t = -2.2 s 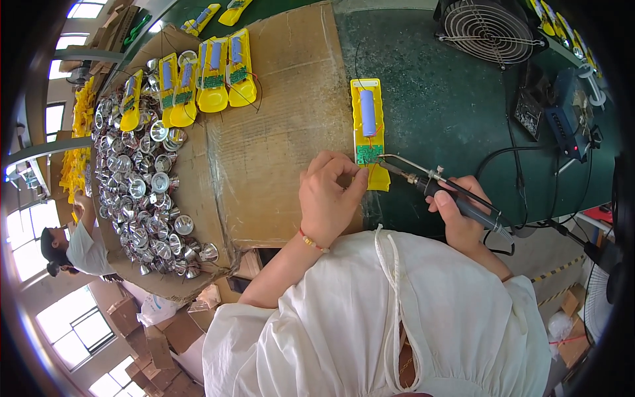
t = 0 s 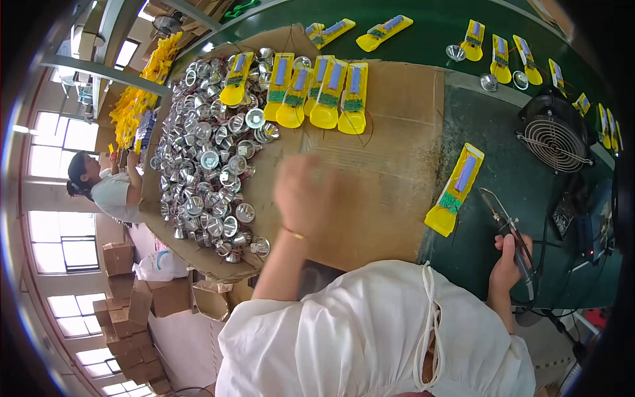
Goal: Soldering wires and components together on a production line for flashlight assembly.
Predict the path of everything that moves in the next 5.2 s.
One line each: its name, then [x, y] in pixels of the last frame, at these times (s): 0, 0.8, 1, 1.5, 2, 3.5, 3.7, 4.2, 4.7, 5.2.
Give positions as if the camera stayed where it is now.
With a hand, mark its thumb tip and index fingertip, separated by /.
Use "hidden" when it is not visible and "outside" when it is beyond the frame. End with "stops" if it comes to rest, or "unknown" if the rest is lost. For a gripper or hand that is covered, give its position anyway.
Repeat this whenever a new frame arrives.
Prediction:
soldering iron: [514, 241] [514, 242] [513, 245] [506, 261] [487, 264] [494, 262] [493, 261] [489, 262] [497, 259] [511, 248]
yellow flashlight housing: [455, 189] [455, 189] [455, 189] [455, 189] [455, 189] [455, 189] [455, 189] [455, 189] [455, 189] [467, 126]
silver reflector with wires: hidden [346, 185] [344, 183] [384, 219] [414, 234] hidden hidden hidden hidden [453, 176]
left hand: [332, 167]/[318, 160] [336, 193]/[321, 169] [352, 179]/[336, 165] [391, 196]/[390, 190] [430, 203]/[424, 204] [430, 208]/[427, 205] [432, 209]/[430, 205] [432, 209]/[428, 205] [433, 209]/[428, 208] [440, 146]/[436, 149]
right hand: [509, 234]/[511, 229] [510, 232]/[509, 229] [509, 235]/[509, 230] [502, 253]/[505, 247] [475, 255]/[483, 251] [487, 251]/[490, 246] [485, 250]/[489, 247] [481, 252]/[487, 249] [489, 250]/[496, 245] [506, 240]/[510, 237]

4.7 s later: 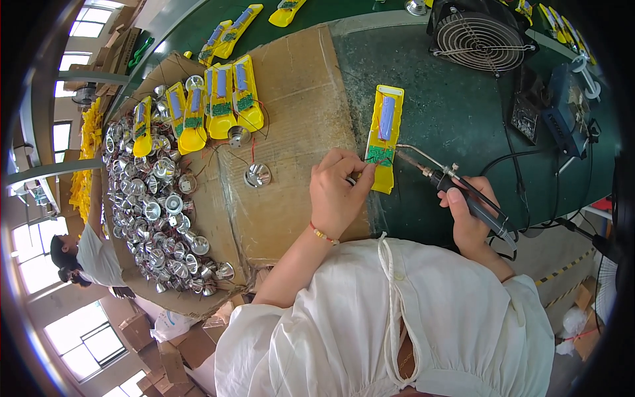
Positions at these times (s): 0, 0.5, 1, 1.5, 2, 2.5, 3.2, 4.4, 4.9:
soldering iron: [463, 196] [478, 176] [470, 184] [476, 169] [479, 179] [458, 208] [459, 196] [468, 204] [468, 204]
yellow flashlight housing: [384, 138] [373, 67] outside stops
yellow flashlight housing: [288, 10] [288, 10] [307, 5] [380, 133] [384, 139] stops
silver reflector with wires: hidden [372, 126] outside stops
left hand: [371, 167]/[365, 168] [354, 100]/[352, 104] [314, 15]/outside [387, 160]/[366, 115] [230, 157]/[236, 158] [367, 176]/[363, 180] [373, 169]/[367, 175] [382, 175]/[380, 171] [382, 176]/[380, 171]
right hand: [450, 189]/[457, 180] [468, 170]/[473, 165] [455, 176]/[461, 173] [466, 164]/[469, 157] [467, 169]/[470, 164] [444, 207]/[451, 196] [444, 185]/[448, 182] [456, 196]/[460, 190] [456, 197]/[460, 190]

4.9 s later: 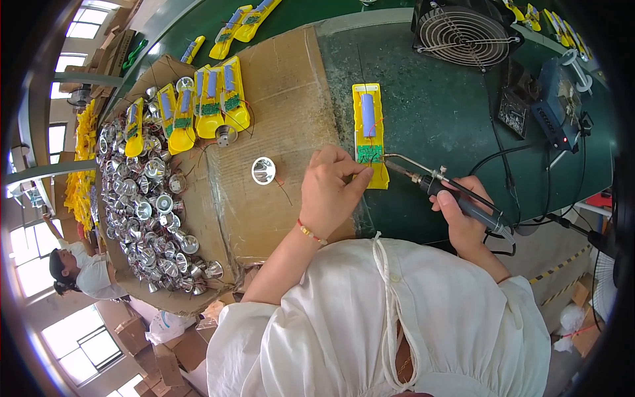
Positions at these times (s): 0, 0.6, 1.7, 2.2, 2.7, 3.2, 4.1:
soldering iron: [453, 198] [448, 196] [459, 188] [468, 172] [458, 179] [461, 167] [444, 195]
yellow flashlight housing: [370, 135] [370, 135] [370, 135] [369, 92] outside stops
yellow flashlight housing: [257, 18] [257, 18] [257, 18] [257, 18] [279, 5] [352, 109] [362, 122]
silver reflector with wires: [263, 171] [263, 171] [263, 171] [263, 171] [263, 171] [263, 171] [327, 190]
silver reflector with wires: hidden hidden hidden [355, 144] outside stops
left hand: [365, 172]/[364, 168] [368, 168]/[365, 165] [365, 169]/[361, 170] [355, 119]/[352, 126] [274, 25]/[264, 28] [368, 156]/[353, 168] [333, 163]/[332, 161]
right hand: [441, 191]/[445, 184] [433, 189]/[438, 183] [449, 180]/[452, 173] [457, 165]/[462, 160] [443, 167]/[450, 165] [451, 162]/[455, 155] [428, 189]/[435, 179]

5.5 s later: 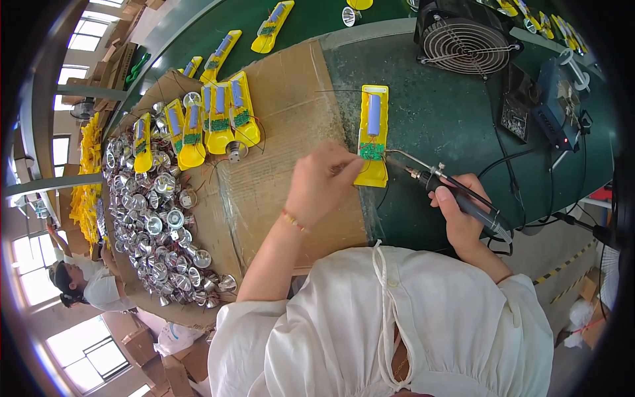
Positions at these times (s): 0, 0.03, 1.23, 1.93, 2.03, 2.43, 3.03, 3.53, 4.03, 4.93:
soldering iron: [456, 196] [457, 196] [456, 190] [472, 169] [475, 170] [469, 174] [471, 170] [467, 193] [445, 197] [453, 192]
yellow flashlight housing: [372, 136] [372, 136] [372, 136] [362, 80] [344, 31] outside stops
yellow flashlight housing: [273, 27] [273, 27] [273, 27] [273, 27] [273, 27] [296, 21] [366, 134] stops
silver reflector with wires: [332, 170] [332, 169] hidden [350, 136] [347, 70] [355, 10] stops
silver reflector with wires: [236, 151] [236, 151] [236, 151] [236, 151] [236, 151] [236, 151] [236, 151] [313, 197] [326, 199] [349, 203]
left hand: [359, 167]/[356, 162] [355, 169]/[353, 161] [362, 164]/[354, 167] [351, 114]/[348, 120] [335, 53]/[325, 61] [303, 45]/[289, 31] [241, 171]/[241, 166] [294, 176]/[298, 174] [363, 168]/[355, 170] [359, 168]/[354, 171]
right hand: [437, 187]/[444, 180] [438, 188]/[445, 180] [439, 178]/[443, 174] [462, 161]/[464, 158] [461, 161]/[463, 158] [455, 163]/[458, 161] [464, 161]/[464, 158] [454, 186]/[457, 179] [426, 191]/[435, 183] [435, 184]/[441, 178]

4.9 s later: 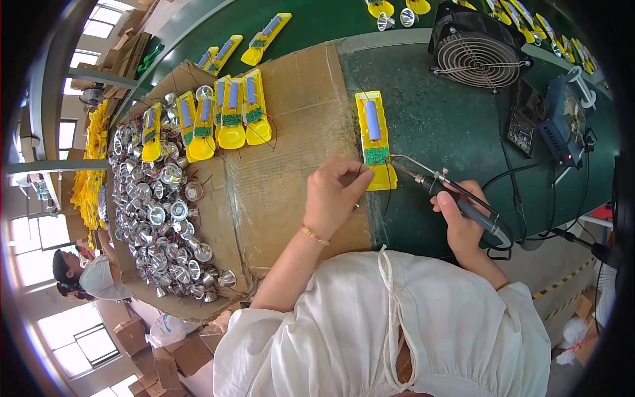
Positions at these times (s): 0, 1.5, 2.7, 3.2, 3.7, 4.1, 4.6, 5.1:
soldering iron: [457, 201] [467, 186] [480, 172] [474, 184] [457, 209] [453, 205] [449, 202] [453, 198]
yellow flashlight housing: [266, 39] [266, 39] [377, 138] stops
silver reflector with wires: [355, 206] [378, 209] [354, 26] stops
silver reflector with wires: hidden hidden [163, 178] [164, 182] [338, 205] [345, 181] hidden hidden
left hand: [366, 173]/[361, 175] [366, 170]/[364, 176] [390, 188]/[365, 141] [180, 174]/[177, 174] [350, 175]/[346, 174] [365, 166]/[361, 170] stops
right hand: [441, 192]/[446, 187] [454, 177]/[459, 172] [471, 165]/[471, 160] [468, 175]/[470, 168] [439, 202]/[447, 195] [435, 197]/[444, 189] [429, 192]/[438, 187] [435, 191]/[441, 184]

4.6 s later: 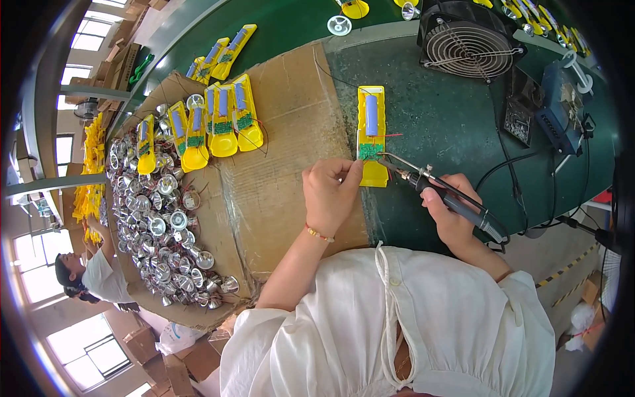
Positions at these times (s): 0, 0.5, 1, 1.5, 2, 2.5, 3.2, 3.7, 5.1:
soldering iron: [446, 198] [450, 194] [443, 191] [449, 187] [468, 176] [460, 176] [447, 179] [445, 189] [419, 199]
yellow flashlight housing: [372, 136] [372, 136] [372, 136] [372, 136] [339, 75] [293, 29] stops
yellow flashlight housing: [246, 112] [246, 112] [246, 112] [246, 112] [246, 112] [260, 116] [331, 158] stops
silver reflector with wires: hidden hidden hidden hidden [345, 136] [265, 54] stops
silver reflector with wires: hidden hidden hidden hidden hidden hidden hidden [184, 195] [311, 203]
left hand: [358, 164]/[355, 169] [357, 163]/[355, 171] [357, 161]/[354, 170] [356, 159]/[352, 168] [330, 103]/[332, 112] [275, 146]/[274, 152] [204, 186]/[204, 186] [201, 182]/[202, 183] [323, 187]/[320, 194]
right hand: [425, 189]/[434, 182] [431, 187]/[438, 180] [422, 183]/[427, 178] [431, 181]/[437, 174] [455, 167]/[459, 163] [444, 165]/[447, 161] [432, 172]/[435, 166] [431, 183]/[434, 175] [397, 196]/[403, 187]

